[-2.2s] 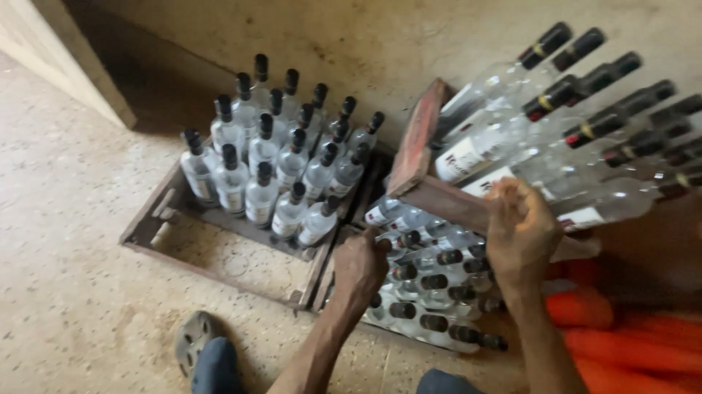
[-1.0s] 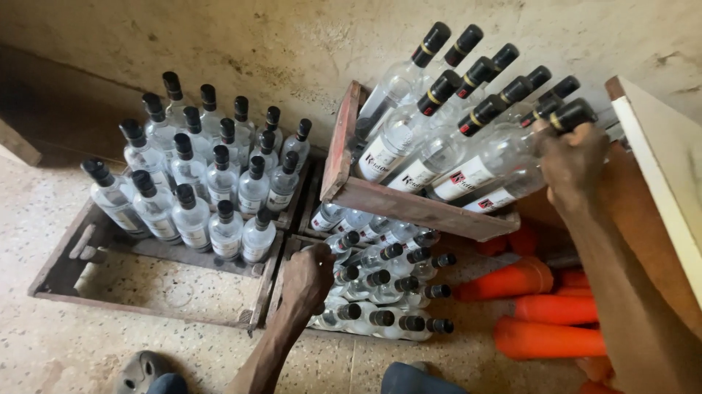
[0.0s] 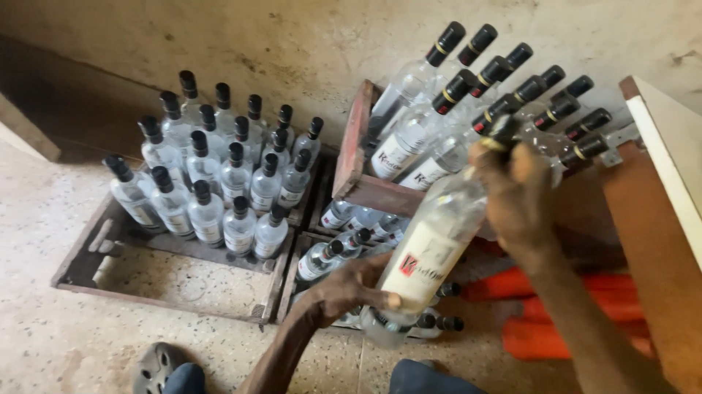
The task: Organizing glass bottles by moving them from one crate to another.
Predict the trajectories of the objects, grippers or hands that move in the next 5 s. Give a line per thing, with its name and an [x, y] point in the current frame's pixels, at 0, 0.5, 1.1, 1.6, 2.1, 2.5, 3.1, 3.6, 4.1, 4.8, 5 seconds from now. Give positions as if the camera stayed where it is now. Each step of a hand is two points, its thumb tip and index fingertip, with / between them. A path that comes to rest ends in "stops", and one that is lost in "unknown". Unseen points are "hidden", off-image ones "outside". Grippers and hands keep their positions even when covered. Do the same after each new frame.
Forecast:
clear Ketel One bottle with black cap: [439, 239] [391, 237] [381, 231] [373, 222] [368, 221] [362, 218] [360, 216] [361, 216] [365, 217] [393, 220] [434, 173]
clear Ketel One bottle with black cap: [444, 159] [444, 159] [468, 162] [505, 176] [506, 174] [474, 182] stops
clear Ketel One bottle with black cap: [408, 137] [408, 137] [408, 137] [408, 137] [408, 137] [408, 137] [425, 142] [461, 160] [435, 169] stops
left hand: [396, 303]/[415, 250] [386, 299]/[396, 264] [381, 288]/[385, 254] [381, 279]/[381, 249] [380, 273]/[378, 246] [373, 272]/[370, 241] [376, 268]/[360, 238] [370, 265]/[365, 237] [372, 270]/[366, 238] [382, 280]/[372, 231] [341, 234]/[329, 209]
right hand: [475, 146]/[478, 159] [495, 114]/[531, 98] [506, 116]/[522, 124] [537, 138]/[547, 137] [532, 138]/[541, 136] [546, 110]/[592, 85] [460, 99]/[476, 94] [498, 125]/[518, 109] [522, 114]/[537, 98] [409, 162]/[416, 171] [488, 94]/[473, 129]

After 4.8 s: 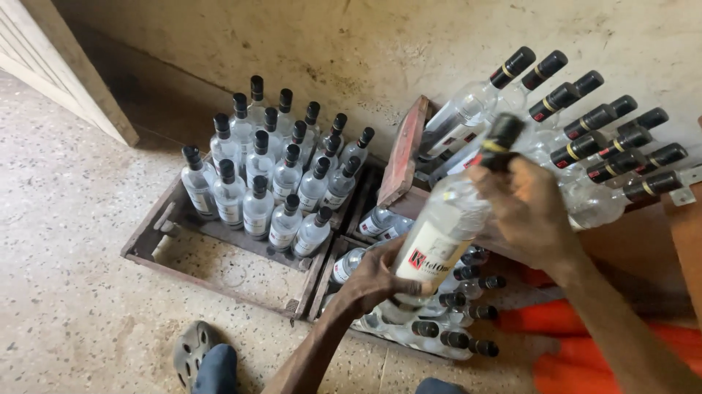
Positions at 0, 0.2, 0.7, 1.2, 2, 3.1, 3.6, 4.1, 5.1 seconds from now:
clear Ketel One bottle with black cap: [444, 230] [497, 187] [531, 131] [494, 151] [486, 164] [480, 165] stops
clear Ketel One bottle with black cap: [463, 112] [463, 112] [463, 112] [463, 112] [463, 112] [463, 112] [476, 104] [452, 122] [407, 158]
left hand: [426, 287]/[418, 239] [394, 237]/[378, 213] [407, 245]/[391, 232] [407, 244]/[392, 234] [415, 246]/[394, 240] [414, 250]/[398, 238] [413, 250]/[399, 237] [351, 210]/[367, 201] [322, 199]/[350, 194]
right hand: [470, 175]/[475, 184] [563, 115]/[538, 149] [600, 71]/[609, 66] [528, 115]/[533, 119] [521, 129]/[539, 128] [497, 59]/[519, 37] [534, 41]/[546, 30] unknown

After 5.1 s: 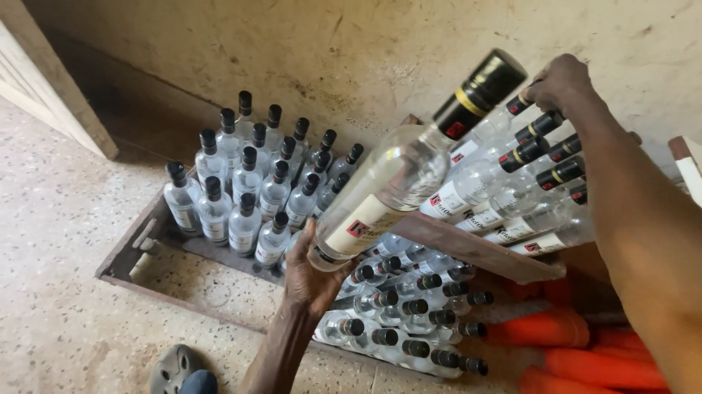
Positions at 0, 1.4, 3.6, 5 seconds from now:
clear Ketel One bottle with black cap: [395, 181] [407, 191] [659, 30] [527, 90]
clear Ketel One bottle with black cap: [483, 137] [489, 145] [453, 135] [453, 135]
left hand: [309, 223]/[337, 217] [319, 228]/[346, 222] [367, 246]/[378, 251] [377, 244]/[384, 247]
right hand: [524, 99]/[536, 87] [513, 91]/[519, 97] outside [572, 34]/[599, 12]

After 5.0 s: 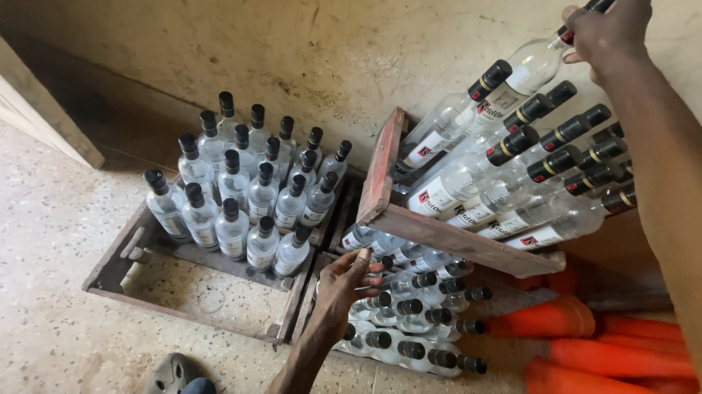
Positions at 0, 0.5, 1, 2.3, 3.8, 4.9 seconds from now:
clear Ketel One bottle with black cap: [521, 79] [552, 49] hidden [372, 184] [453, 48] [475, 96]
clear Ketel One bottle with black cap: [444, 129] [444, 129] hidden [448, 142] [437, 151] [437, 151]
left hand: [366, 251]/[376, 252] [369, 252]/[377, 251] [319, 235]/[348, 229] [297, 232]/[335, 226] [321, 235]/[341, 233] [347, 241]/[362, 251]
right hand: [569, 15]/outside outside unknown

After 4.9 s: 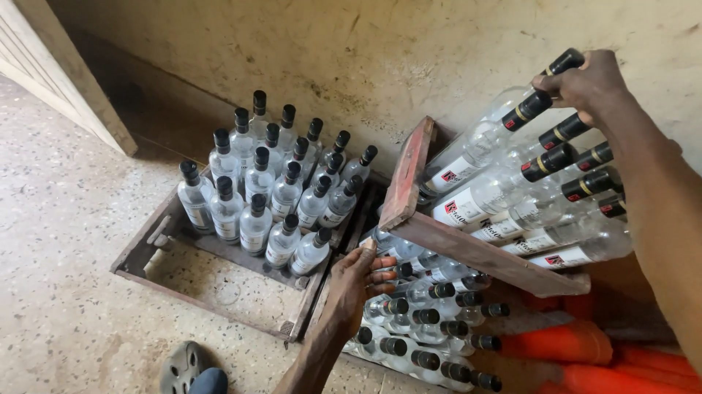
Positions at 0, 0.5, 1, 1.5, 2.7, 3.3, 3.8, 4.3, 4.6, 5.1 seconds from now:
clear Ketel One bottle with black cap: [507, 107] [502, 116] [499, 128] [497, 125] hidden hidden hidden hidden hidden hidden
left hand: [371, 242]/[384, 253] [375, 244]/[388, 255] [380, 246]/[391, 255] [378, 246]/[389, 255] [388, 275]/[392, 292] [360, 344]/[358, 328] [343, 319]/[337, 317] [353, 321]/[340, 321] [360, 323]/[350, 319] [346, 352]/[340, 337]
right hand: [534, 82]/[556, 68] [540, 98]/[552, 86] [561, 81]/[577, 74] [483, 233]/[478, 203] [386, 327]/[382, 333] [453, 315]/[450, 314] [456, 313]/[454, 310] [456, 315]/[453, 310] [467, 316]/[462, 310] [444, 314]/[442, 308]

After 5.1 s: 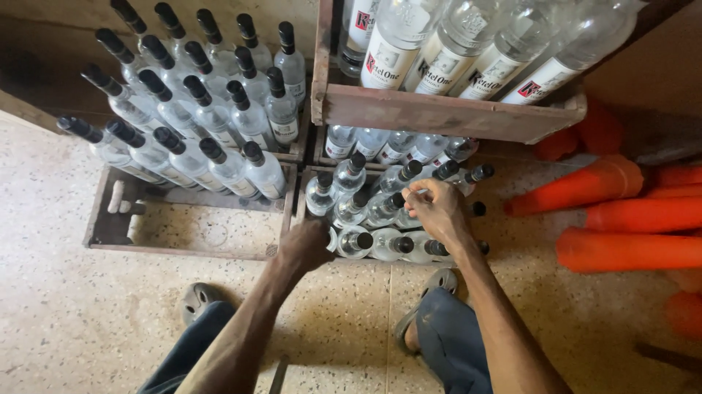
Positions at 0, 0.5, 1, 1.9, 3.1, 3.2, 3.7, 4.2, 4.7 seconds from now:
clear Ketel One bottle with black cap: [321, 239] [308, 229] [232, 211] [269, 192] [309, 183] [310, 185] [347, 178] [303, 192] [349, 185]
left hand: [334, 258]/[325, 246] [308, 215]/[305, 210] [95, 144]/[131, 170] [107, 161]/[147, 149] [144, 134]/[174, 145] [146, 137]/[173, 146] [190, 136]/[207, 147] [89, 53]/[176, 74] [210, 166]/[236, 171]
right hand: [408, 195]/[409, 190] [402, 193]/[401, 185] [339, 191]/[340, 190] [338, 241]/[350, 183] [408, 172]/[400, 164] [412, 172]/[406, 158] [458, 164]/[446, 152] [383, 178]/[371, 203] [450, 154]/[442, 139]

